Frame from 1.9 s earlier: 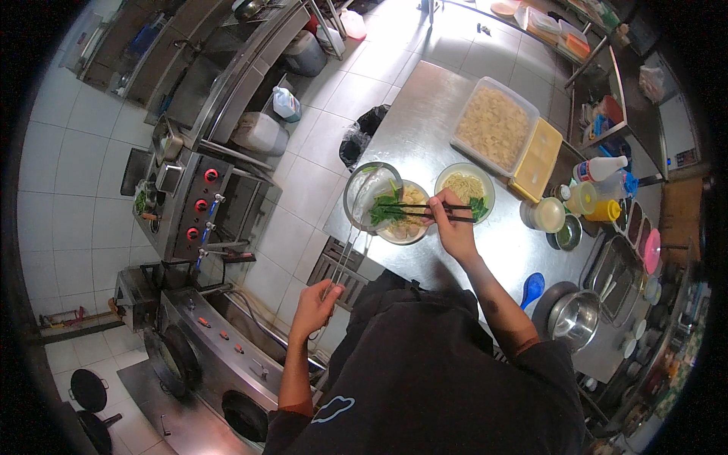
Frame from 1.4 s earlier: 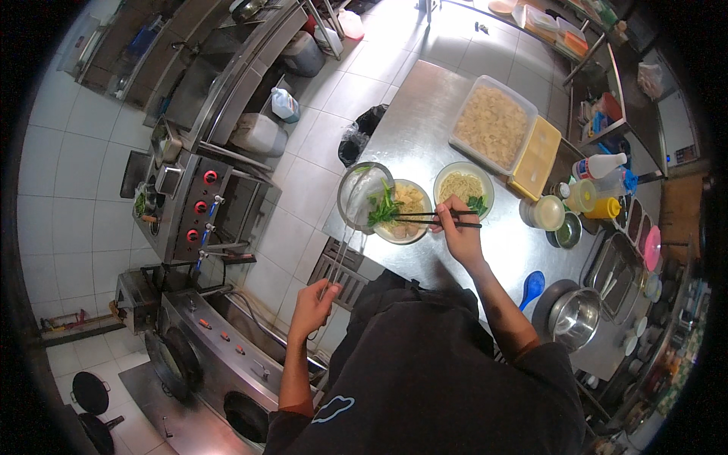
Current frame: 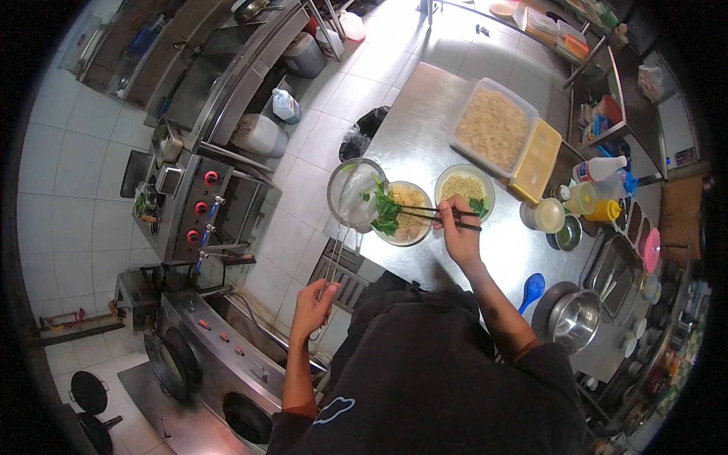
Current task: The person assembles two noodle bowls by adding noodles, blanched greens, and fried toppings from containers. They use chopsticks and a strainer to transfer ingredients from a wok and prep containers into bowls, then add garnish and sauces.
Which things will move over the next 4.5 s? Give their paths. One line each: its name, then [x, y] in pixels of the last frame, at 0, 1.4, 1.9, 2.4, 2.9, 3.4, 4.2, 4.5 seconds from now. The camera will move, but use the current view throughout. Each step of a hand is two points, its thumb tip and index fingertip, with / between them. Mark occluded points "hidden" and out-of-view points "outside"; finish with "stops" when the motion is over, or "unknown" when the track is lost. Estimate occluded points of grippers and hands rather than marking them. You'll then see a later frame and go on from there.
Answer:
long-handled mesh strainer: hidden [355, 197] [355, 199] [356, 197] [357, 197] [344, 189] stops
pair of black chopsticks: [437, 215] [435, 212] [429, 211] [439, 211] [439, 210] [420, 193] [430, 226] [420, 222]
right hand: [441, 204]/[439, 213] [445, 200]/[439, 207] [435, 200]/[435, 208] [446, 197]/[446, 211] [458, 196]/[456, 210] [432, 178]/[432, 193] [443, 215]/[441, 223] [425, 217]/[425, 225]

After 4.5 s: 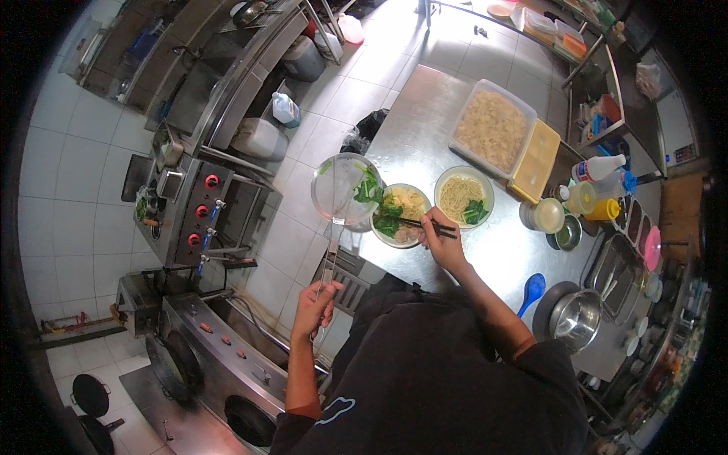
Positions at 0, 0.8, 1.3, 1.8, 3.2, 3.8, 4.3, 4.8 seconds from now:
long-handled mesh strainer: [345, 191] [344, 190] [344, 191] [408, 177] [467, 192] [467, 182] [465, 177] [462, 178]
pair of black chopsticks: [420, 224] [432, 219] [422, 217] [516, 220] [501, 236] [500, 239] [499, 240] [502, 235]
clump of blanched greens: [367, 189] [366, 188] [365, 188] [427, 181] [470, 208] stops
left hand: [332, 286]/[340, 289] [332, 285]/[340, 289] [332, 286]/[340, 289] [371, 270]/[376, 274] [401, 262]/[396, 261] stops
right hand: [425, 219]/[425, 227] [436, 215]/[435, 225] [430, 214]/[430, 221] [528, 220]/[522, 221] [510, 236]/[507, 239] [509, 238]/[506, 242] [504, 236]/[501, 241] [510, 233]/[507, 238]

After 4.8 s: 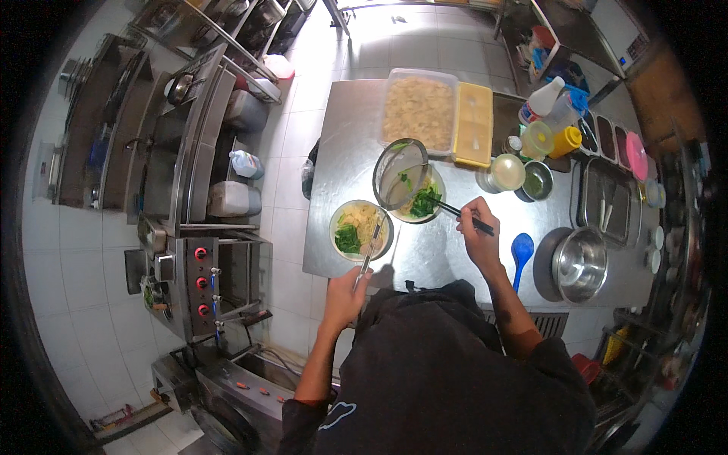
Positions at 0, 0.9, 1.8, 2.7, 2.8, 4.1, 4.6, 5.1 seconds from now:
long-handled mesh strainer: [399, 175] [324, 235] [323, 230] [264, 186] [271, 193] [158, 346] [151, 320] [155, 303]
pair of black chopsticks: [458, 214] [374, 247] [383, 236] [373, 275] [370, 278] [163, 317] stops
left hand: [367, 275]/[367, 273] [330, 329]/[331, 328] [328, 324]/[331, 323] [275, 251]/[266, 232] [280, 245]/[271, 228] [193, 354]/[202, 354] [174, 327]/[179, 328] [182, 315]/[183, 318]
right hand: [466, 208]/[466, 214] [384, 238]/[385, 241] [395, 229]/[396, 233] [409, 268]/[410, 272] [406, 274]/[408, 277] [173, 313]/[174, 314] [176, 317]/[175, 314] [189, 313]/[183, 303]

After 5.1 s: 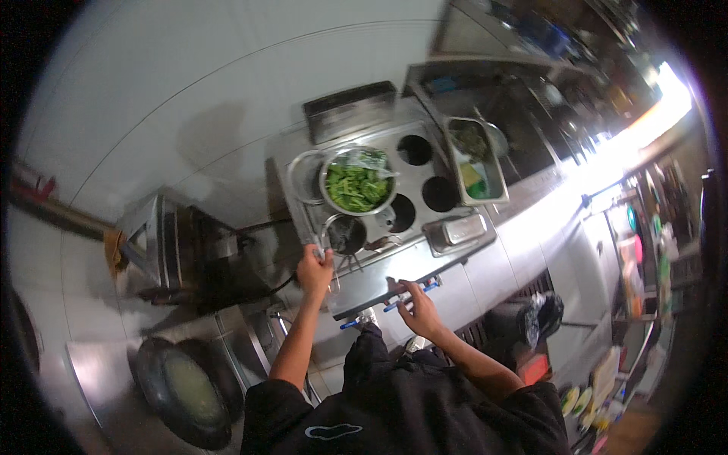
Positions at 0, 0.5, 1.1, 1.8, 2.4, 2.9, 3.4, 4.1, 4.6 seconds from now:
clear plastic wrap: [370, 163] [370, 163] [370, 163] [361, 159] [361, 178] [357, 184] [358, 177] stops
left hand: [332, 253]/[319, 250] [345, 284]/[336, 273] [338, 173]/[332, 162] [348, 146]/[347, 142] [341, 201]/[335, 196] [341, 227]/[335, 216] [328, 220]/[323, 216] [505, 286]/[508, 275] [520, 416]/[519, 412]
right hand: [400, 304]/[404, 281] [449, 367]/[450, 361] [454, 275]/[456, 264] [381, 167]/[388, 165] [392, 205]/[395, 193] [393, 219]/[393, 211] [392, 213]/[392, 210] [453, 393]/[454, 389] outside/[472, 453]

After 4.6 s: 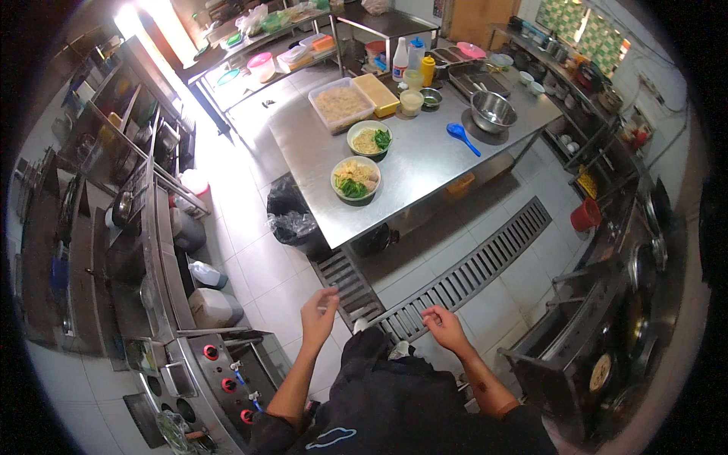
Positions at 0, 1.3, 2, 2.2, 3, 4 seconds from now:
translucent plastic container lid: [341, 102] [339, 103] [310, 79] [298, 98] [282, 261] [283, 236]
left hand: [336, 297]/[335, 292] [353, 245]/[340, 250] [321, 151]/[298, 145] [301, 137]/[285, 125] [302, 286]/[298, 300] [302, 266]/[301, 275]
right hand: [427, 318]/[425, 315] [371, 119]/[365, 116] [337, 86]/[330, 84] [323, 98]/[315, 96] [353, 120]/[344, 107] [349, 113]/[343, 107]

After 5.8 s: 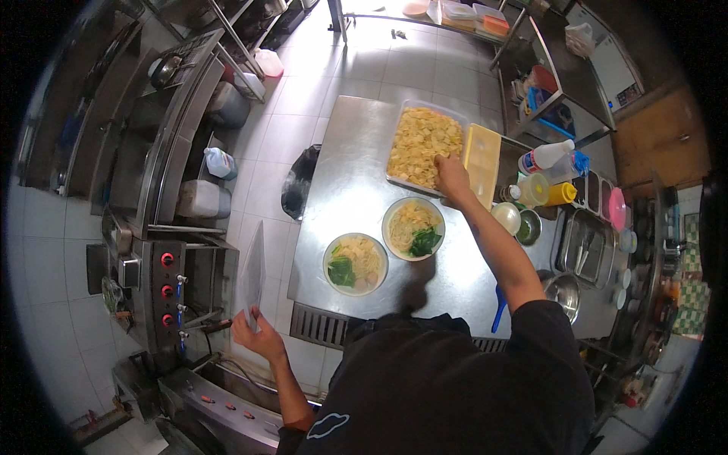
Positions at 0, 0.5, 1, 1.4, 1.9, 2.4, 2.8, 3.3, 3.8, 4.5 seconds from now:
translucent plastic container lid: [254, 273] [256, 269] [285, 237] [418, 169] [436, 142] [432, 143] [432, 144] [435, 144] [431, 144] [447, 146]
left hand: [254, 309]/[248, 311] [255, 304]/[250, 305] [269, 284]/[264, 279] [372, 210]/[381, 201] [379, 166]/[373, 160] [374, 173]/[370, 166] [378, 171]/[375, 164] [379, 172]/[377, 168] [371, 177]/[368, 177] [361, 171]/[346, 167]
right hand: [437, 178]/[437, 164] [441, 166]/[441, 162] [426, 207]/[425, 206] [434, 217]/[426, 214] [442, 184]/[438, 187] [441, 190]/[436, 197] [450, 195]/[453, 197] [445, 204]/[446, 202] [442, 204]/[444, 202] [462, 225]/[465, 221]

